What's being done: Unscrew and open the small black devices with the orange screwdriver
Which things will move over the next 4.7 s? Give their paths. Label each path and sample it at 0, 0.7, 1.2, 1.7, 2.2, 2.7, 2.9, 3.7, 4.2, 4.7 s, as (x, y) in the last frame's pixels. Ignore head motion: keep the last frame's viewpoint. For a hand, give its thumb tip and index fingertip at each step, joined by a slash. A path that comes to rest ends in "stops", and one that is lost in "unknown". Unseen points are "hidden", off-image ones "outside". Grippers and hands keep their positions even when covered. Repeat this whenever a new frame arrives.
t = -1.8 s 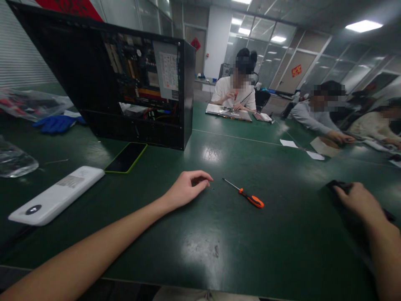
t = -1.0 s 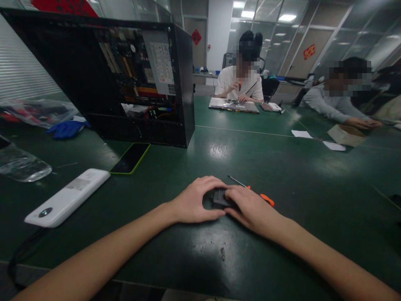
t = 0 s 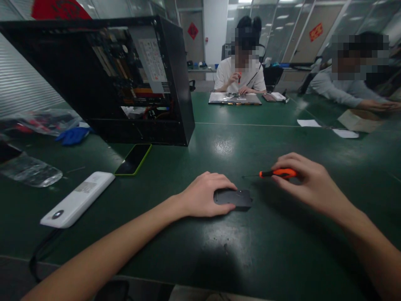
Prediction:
orange and black screwdriver: (274, 173) (275, 190) (267, 183) (250, 195) (255, 187) (254, 184) (255, 185) (258, 189) (255, 182) (255, 184)
left hand: (234, 209)/(238, 193) (231, 215)/(239, 199) (234, 215)/(240, 199) (233, 215)/(239, 197) (233, 216)/(237, 196) (232, 216)/(235, 197) (232, 215)/(232, 198) (228, 215)/(232, 197) stops
right hand: (273, 178)/(270, 173) (275, 195)/(284, 169) (267, 186)/(268, 171) (260, 195)/(258, 199) (254, 193)/(249, 196) (251, 189)/(252, 197) (254, 196)/(242, 202) (253, 191)/(248, 197) (246, 187)/(246, 191) (256, 186)/(243, 188)

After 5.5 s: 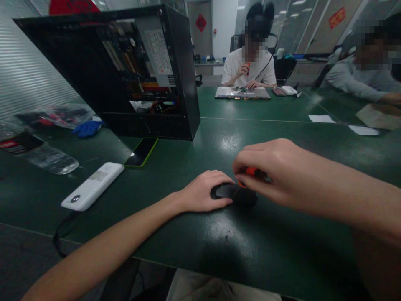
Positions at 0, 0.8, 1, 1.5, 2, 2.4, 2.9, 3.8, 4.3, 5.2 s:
small black rectangular device: (234, 195) (234, 195) (234, 194) (234, 194) (233, 191) (228, 189) (227, 190) (221, 188) stops
right hand: (240, 175)/(242, 183) (242, 178)/(243, 187) (241, 178)/(242, 184) (239, 165)/(247, 167) (240, 179)/(241, 173) (242, 182)/(238, 179) (238, 180)/(237, 183) (230, 185)/(230, 186) (234, 193)/(229, 193) (241, 192)/(224, 192)

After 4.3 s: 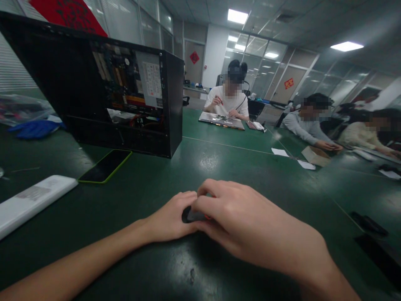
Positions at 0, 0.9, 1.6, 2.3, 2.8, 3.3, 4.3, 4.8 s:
small black rectangular device: (194, 215) (196, 215) (199, 216) (199, 216) (200, 216) (200, 215) (202, 216) (210, 219)
orange and black screwdriver: hidden hidden (209, 215) (208, 213) (209, 212) (213, 204) (219, 210) (221, 213)
left hand: (204, 223)/(208, 213) (202, 225)/(205, 214) (202, 225)/(207, 213) (202, 224)/(207, 213) (202, 226)/(207, 214) (202, 223)/(206, 212) (205, 227)/(210, 213) (218, 229)/(218, 218)
right hand: (205, 220)/(200, 220) (211, 219)/(196, 219) (213, 216)/(196, 218) (212, 213)/(199, 215) (207, 208)/(204, 212) (204, 207)/(204, 209) (206, 208)/(206, 210) (221, 213)/(222, 220)

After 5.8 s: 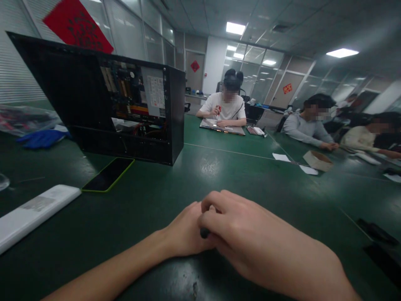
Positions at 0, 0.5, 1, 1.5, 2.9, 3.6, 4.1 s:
small black rectangular device: (206, 232) (210, 230) (213, 229) (214, 229) (210, 233) stops
orange and black screwdriver: (222, 218) (226, 216) (262, 221) (265, 230) (251, 230) (245, 236) (232, 238)
right hand: (217, 234)/(207, 238) (221, 221)/(226, 226) (258, 227)/(250, 224) (262, 237)/(254, 232) (242, 235)/(250, 237) (236, 242)/(245, 244) (224, 243)/(230, 243)

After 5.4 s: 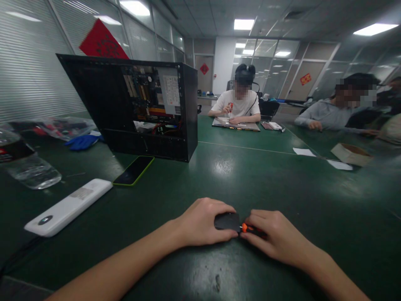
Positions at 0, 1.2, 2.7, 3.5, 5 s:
orange and black screwdriver: (249, 228) (255, 234) (254, 229) (274, 210) (259, 251)
left hand: (236, 237)/(239, 216) (239, 241)/(239, 216) (227, 233)/(230, 214) (227, 228)/(232, 209) (226, 230)/(233, 211)
right hand: (243, 234)/(248, 235) (248, 237)/(252, 236) (249, 235)/(252, 234) (269, 214)/(273, 217) unknown

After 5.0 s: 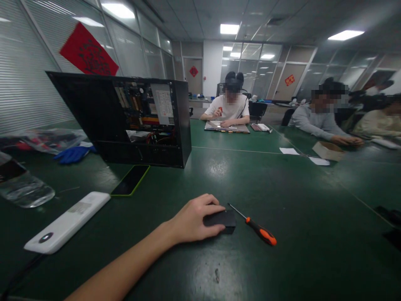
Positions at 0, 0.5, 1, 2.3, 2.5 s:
left hand: (222, 230)/(227, 212) (223, 232)/(226, 216) stops

